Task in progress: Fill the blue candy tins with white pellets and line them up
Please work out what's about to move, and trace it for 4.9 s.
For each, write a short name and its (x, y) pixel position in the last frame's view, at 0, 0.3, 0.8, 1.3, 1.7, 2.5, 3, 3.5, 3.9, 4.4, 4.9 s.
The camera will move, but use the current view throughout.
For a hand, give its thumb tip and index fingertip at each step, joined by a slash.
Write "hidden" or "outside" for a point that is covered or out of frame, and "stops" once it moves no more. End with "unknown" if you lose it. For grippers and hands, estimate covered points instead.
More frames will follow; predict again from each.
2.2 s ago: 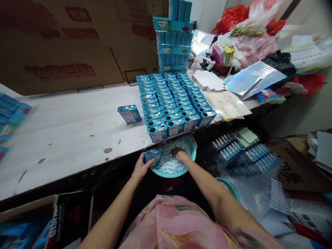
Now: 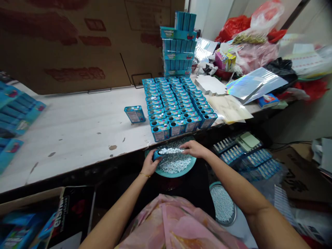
blue candy tin: (157, 155) (159, 156) (159, 153) (161, 153) (156, 154) (160, 153) (155, 157) (150, 155) (156, 155) stops
narrow metal scoop: (171, 151) (168, 151) (172, 148) (179, 154) (175, 152) (169, 149) (176, 155) (174, 152) (170, 151) (171, 151) (176, 151)
left hand: (161, 158)/(158, 151) (161, 158)/(160, 151) (161, 156)/(159, 149) (160, 155)/(157, 149) (156, 158)/(152, 150) (162, 157)/(160, 149) (155, 161)/(153, 154) (151, 159)/(147, 152) (160, 157)/(158, 150) stops
right hand: (184, 153)/(179, 149) (177, 149)/(176, 148) (184, 147)/(181, 146) (179, 157)/(177, 153) (181, 156)/(178, 152) (179, 148)/(177, 147) (183, 157)/(180, 154) (183, 156)/(179, 153) (181, 153)/(177, 150) (181, 152)/(178, 149) (188, 153)/(182, 150)

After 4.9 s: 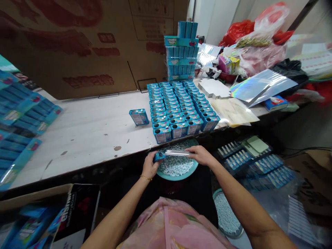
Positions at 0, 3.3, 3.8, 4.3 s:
blue candy tin: (159, 156) (139, 121) stops
blue candy tin: hidden (91, 209) (113, 243) (104, 220)
narrow metal scoop: (177, 153) hidden hidden (178, 162)
left hand: (160, 160)/(160, 153) (81, 208)/(81, 201) outside/(127, 232) (96, 221)/(99, 211)

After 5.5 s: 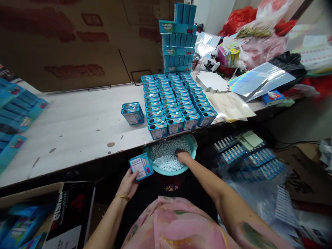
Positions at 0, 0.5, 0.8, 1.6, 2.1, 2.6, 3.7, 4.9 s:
blue candy tin: (141, 167) (151, 155) (154, 154) (155, 153) (148, 156) (154, 154) (152, 153) (156, 153)
narrow metal scoop: hidden (173, 149) (170, 149) (182, 145) (175, 153) (169, 148) (178, 153) (169, 146)
left hand: (140, 169)/(139, 164) (149, 161)/(145, 154) (156, 158)/(154, 151) (154, 158)/(150, 151) (146, 159)/(142, 154) (157, 158)/(155, 151) (150, 159)/(147, 152) (157, 157)/(156, 150)

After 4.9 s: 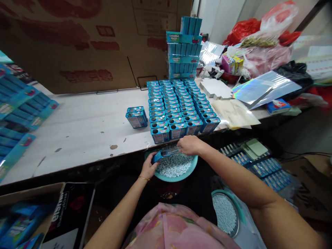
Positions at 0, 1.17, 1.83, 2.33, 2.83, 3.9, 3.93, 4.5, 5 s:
blue candy tin: (157, 157) (153, 160) (155, 158) (150, 159) (154, 160) (146, 159) (142, 157) (136, 124) (136, 124)
blue candy tin: hidden hidden hidden hidden hidden hidden hidden (25, 246) (51, 234)
narrow metal scoop: (171, 151) (167, 154) (169, 151) (177, 159) (170, 153) (186, 157) (185, 158) (180, 160) (171, 165)
left hand: (159, 161)/(157, 154) (156, 164)/(154, 156) (157, 163)/(154, 156) (148, 166)/(144, 159) (156, 164)/(154, 157) (140, 164)/(138, 156) (138, 162)/(134, 154) (107, 147)/(98, 139) (59, 230)/(54, 224)
right hand: (183, 149)/(181, 148) (179, 155)/(179, 157) (182, 152)/(181, 152) (180, 162)/(177, 159) (181, 155)/(180, 156) (194, 160)/(191, 158) (193, 160)/(190, 159) (185, 166)/(185, 164) (176, 169)/(179, 168)

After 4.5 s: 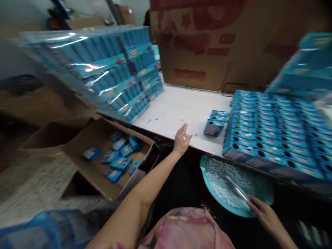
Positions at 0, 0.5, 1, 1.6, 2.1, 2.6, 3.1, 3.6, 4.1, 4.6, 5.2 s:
blue candy tin: (135, 167) (135, 167) (135, 162) (171, 168) (197, 172) (212, 168) (218, 170) (220, 170) (208, 166) (215, 167) (219, 170)
narrow metal scoop: (238, 189) (227, 186) (233, 184) (236, 185) (227, 179) (229, 177) (237, 175) (241, 176) (229, 181) (235, 174) (237, 175)
left hand: (185, 136)/(181, 126) (138, 168)/(137, 162) (132, 169)/(129, 157) unknown
right hand: (244, 201)/(241, 197) (232, 196)/(235, 197) (241, 198)/(242, 197) (242, 189)/(237, 186) (229, 181)/(225, 177) (240, 186)/(235, 181) (257, 183)/(248, 180) (262, 182)/(253, 177) (232, 184)/(227, 181) (250, 184)/(245, 181) (253, 178)/(246, 174)

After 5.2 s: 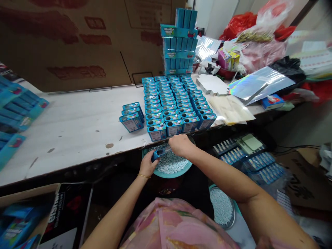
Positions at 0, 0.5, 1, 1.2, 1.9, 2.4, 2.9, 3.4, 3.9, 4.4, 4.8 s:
blue candy tin: (156, 155) (143, 157) (149, 155) (152, 156) (150, 155) (144, 157) (153, 155) (155, 155) (135, 149) (144, 158) (148, 158)
narrow metal scoop: (164, 150) (171, 155) (171, 150) (167, 150) (181, 152) (175, 153) (166, 150) (165, 150) (181, 152) (172, 157) (172, 153)
left hand: (158, 158)/(157, 151) (145, 161)/(141, 155) (150, 160)/(147, 153) (155, 158)/(153, 151) (151, 159)/(148, 153) (145, 162)/(141, 156) (155, 159)/(154, 151) (157, 158)/(157, 151) (133, 156)/(131, 146) (143, 163)/(141, 156) (147, 163)/(144, 156)
right hand: (173, 145)/(171, 145) (173, 156)/(171, 156) (181, 150)/(178, 150) (179, 148)/(175, 148) (189, 149)/(185, 150) (177, 154)/(174, 154) (177, 148)/(174, 148) (175, 145)/(172, 146) (191, 152)/(186, 154) (177, 157)/(174, 157) (181, 153)/(179, 154)

